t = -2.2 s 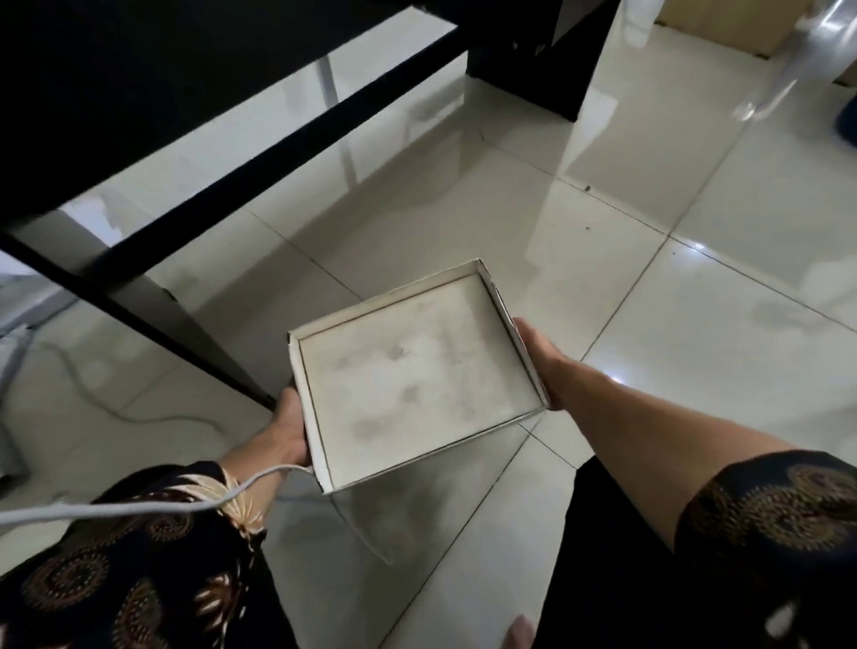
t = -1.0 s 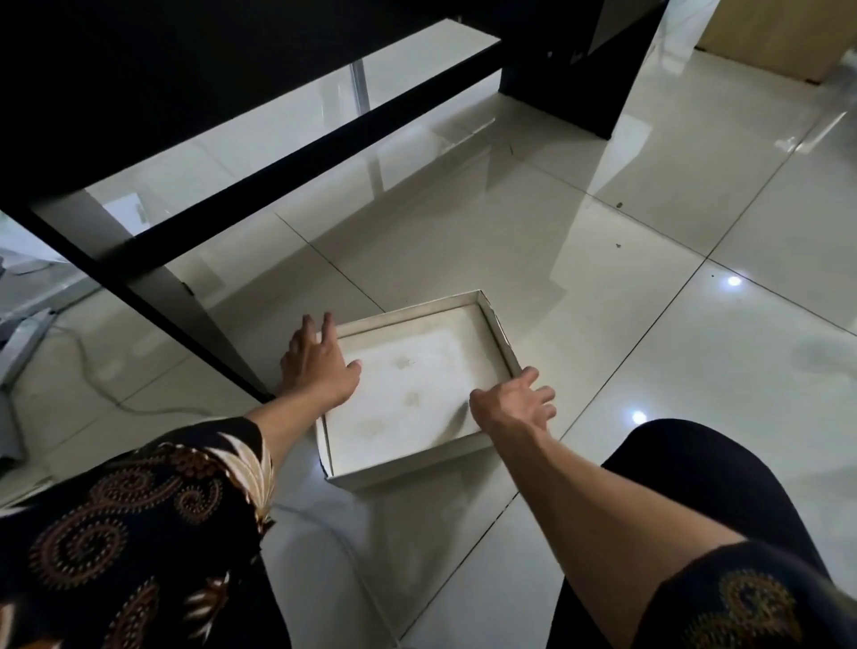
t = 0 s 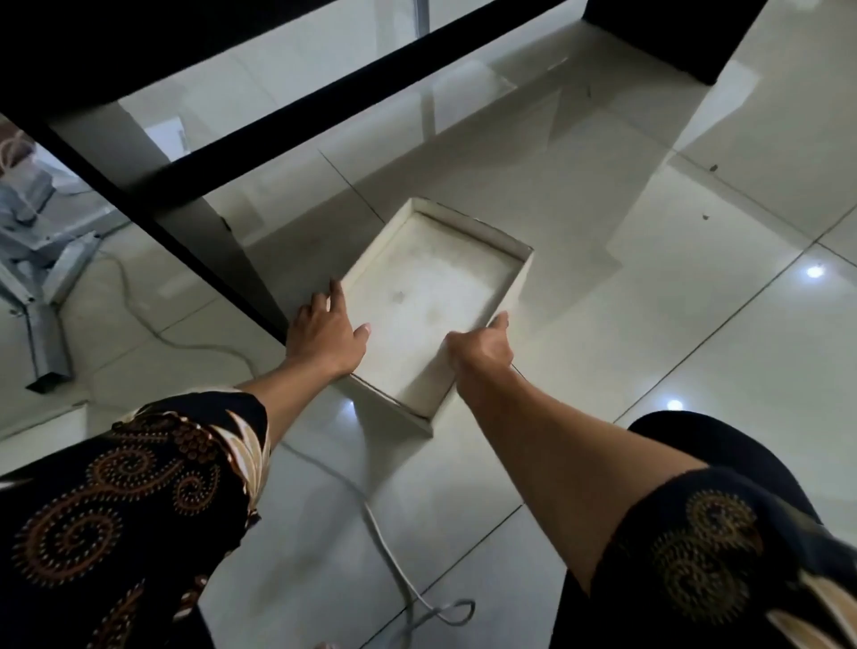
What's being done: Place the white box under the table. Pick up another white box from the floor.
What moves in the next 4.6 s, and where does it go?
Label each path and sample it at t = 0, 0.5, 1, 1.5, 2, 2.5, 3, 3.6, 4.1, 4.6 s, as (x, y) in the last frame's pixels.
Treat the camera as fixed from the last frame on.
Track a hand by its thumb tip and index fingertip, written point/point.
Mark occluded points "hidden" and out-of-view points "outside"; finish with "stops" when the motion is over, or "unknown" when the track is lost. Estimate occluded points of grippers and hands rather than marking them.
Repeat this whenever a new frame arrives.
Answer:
white cardboard box with deep rim: (426, 310) (376, 295) (365, 295) (337, 269) (317, 255) (310, 241) (313, 244) (299, 266) stops
left hand: (368, 320)/(328, 278) (376, 370)/(306, 333) (377, 378)/(327, 342) (341, 358)/(320, 339) (282, 338)/(292, 324) (271, 396)/(293, 341) (268, 424)/(258, 361) (82, 510)/(25, 438) outside outside
right hand: (457, 339)/(499, 315) (425, 281)/(449, 284) (414, 307)/(459, 295) (346, 328)/(452, 262) (330, 307)/(430, 244) (322, 289)/(414, 238) (327, 292)/(400, 258) (143, 431)/(211, 380) outside outside

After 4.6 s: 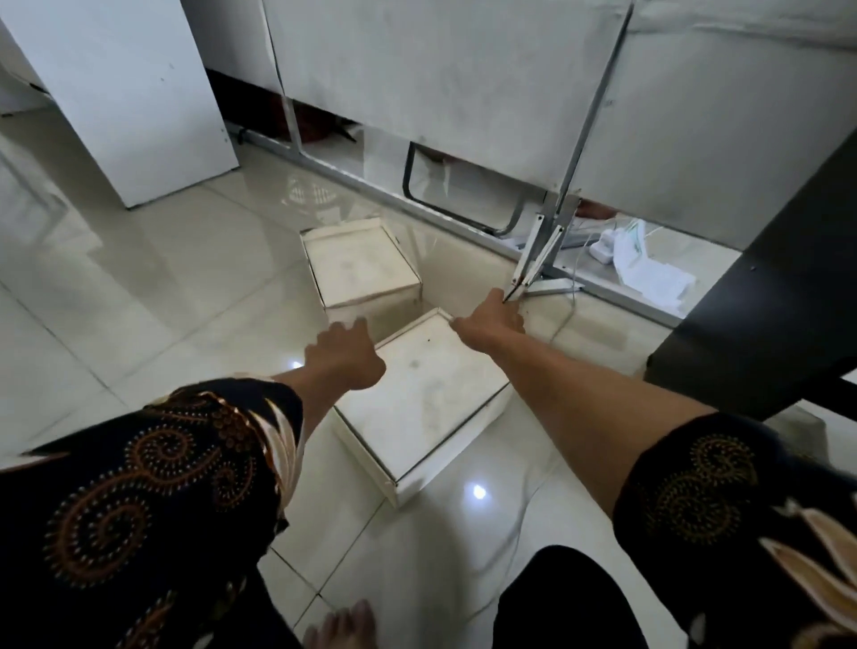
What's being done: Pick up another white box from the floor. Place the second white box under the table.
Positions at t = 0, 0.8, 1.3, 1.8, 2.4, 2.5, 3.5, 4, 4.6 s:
white cardboard box: (422, 399) (417, 410) (408, 435) (422, 445) (437, 448) (445, 446) (541, 510) (589, 619) outside
left hand: (375, 361)/(357, 324) (350, 418)/(302, 400) (328, 406)/(305, 408) (322, 405)/(319, 429) (363, 413)/(377, 429) (369, 405)/(385, 427) (484, 469)/(463, 490) (517, 613)/(461, 632) (635, 628)/outside
right hand: (456, 321)/(494, 298) (464, 400)/(520, 386) (532, 429)/(512, 465) (515, 449)/(510, 477) (516, 448)/(507, 460) (523, 446)/(513, 458) (649, 479)/(604, 505) (683, 574)/(640, 576) outside

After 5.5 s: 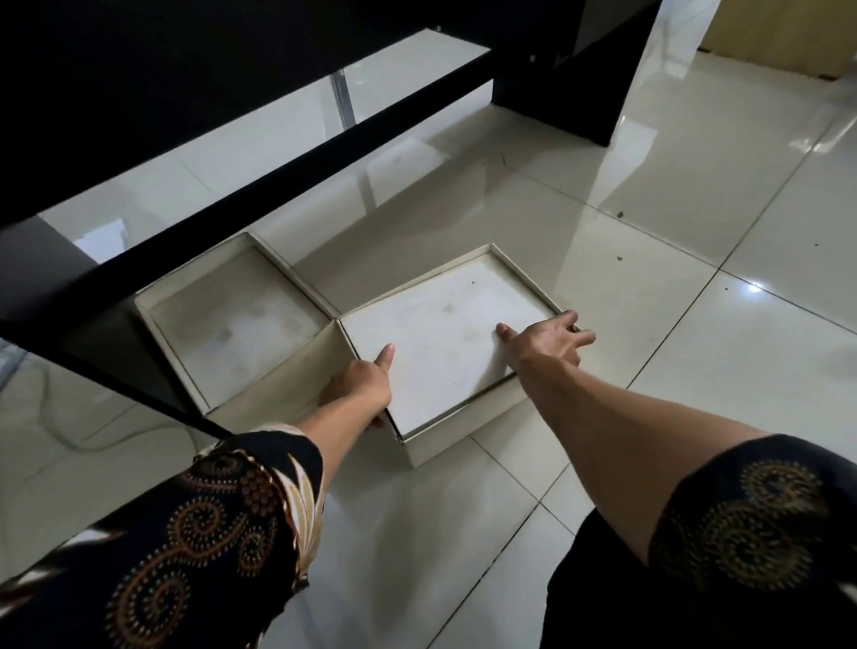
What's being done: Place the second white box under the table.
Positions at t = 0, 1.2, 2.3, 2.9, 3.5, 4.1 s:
white cardboard box: (455, 341) (442, 328) (393, 282) (349, 253) (338, 247) (296, 244)
left hand: (388, 342)/(370, 395) (413, 362)/(353, 332) (377, 373)/(333, 312) (374, 384)/(312, 327) (374, 391)/(312, 331) (416, 324)/(384, 275)
right hand: (506, 329)/(565, 328) (416, 354)/(519, 327) (417, 306)/(486, 319) (351, 301)/(420, 289) (347, 303)/(403, 286) (448, 298)/(510, 249)

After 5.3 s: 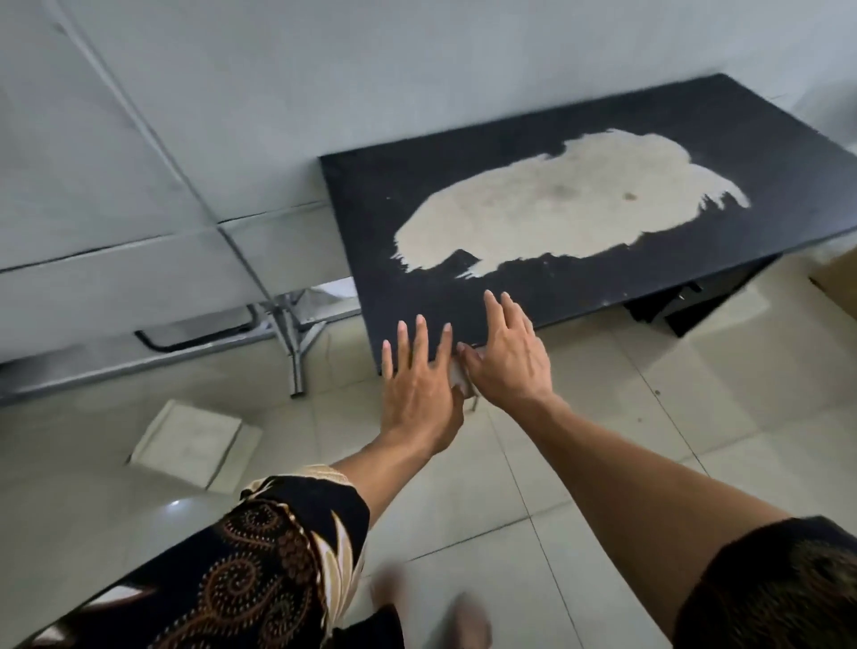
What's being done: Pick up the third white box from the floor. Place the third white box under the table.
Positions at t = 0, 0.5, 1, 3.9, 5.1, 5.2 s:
white cardboard box with smudges: (194, 446) (194, 446) (194, 446) (215, 461) (581, 450) (587, 445)
left hand: (461, 376)/(444, 318) (177, 401)/(131, 367) (97, 436)/(39, 414) (146, 399)/(171, 427) (541, 393)/(563, 422) (544, 389)/(566, 417)
right hand: (461, 340)/(494, 288) (206, 360)/(213, 305) (102, 419)/(119, 377) (295, 447)/(260, 455) (661, 466)/(623, 461) (665, 458)/(629, 452)

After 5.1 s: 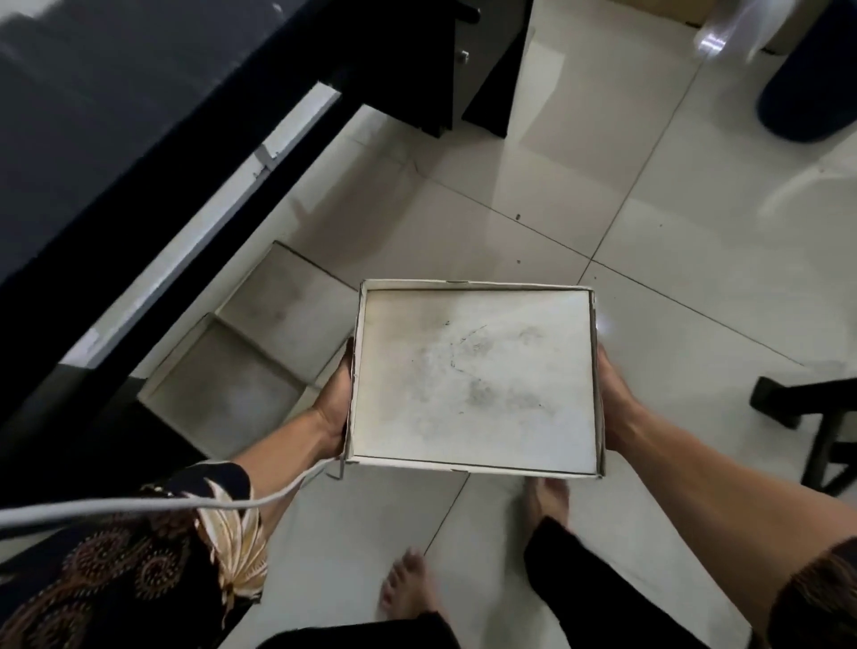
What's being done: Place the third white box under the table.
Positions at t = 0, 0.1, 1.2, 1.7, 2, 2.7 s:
white cardboard box with smudges: (475, 377) (482, 353) (475, 317) (471, 282) (455, 259) (395, 244)
left hand: (363, 340)/(419, 364) (375, 322)/(430, 340) (444, 280)/(437, 249) (434, 292)/(412, 260) (448, 296)/(409, 261) (431, 288)/(391, 268)
right hand: (588, 325)/(536, 350) (582, 303)/(536, 326) (492, 321)/(555, 343) (487, 265)/(538, 261) (465, 233)/(490, 224) (429, 251)/(455, 229)

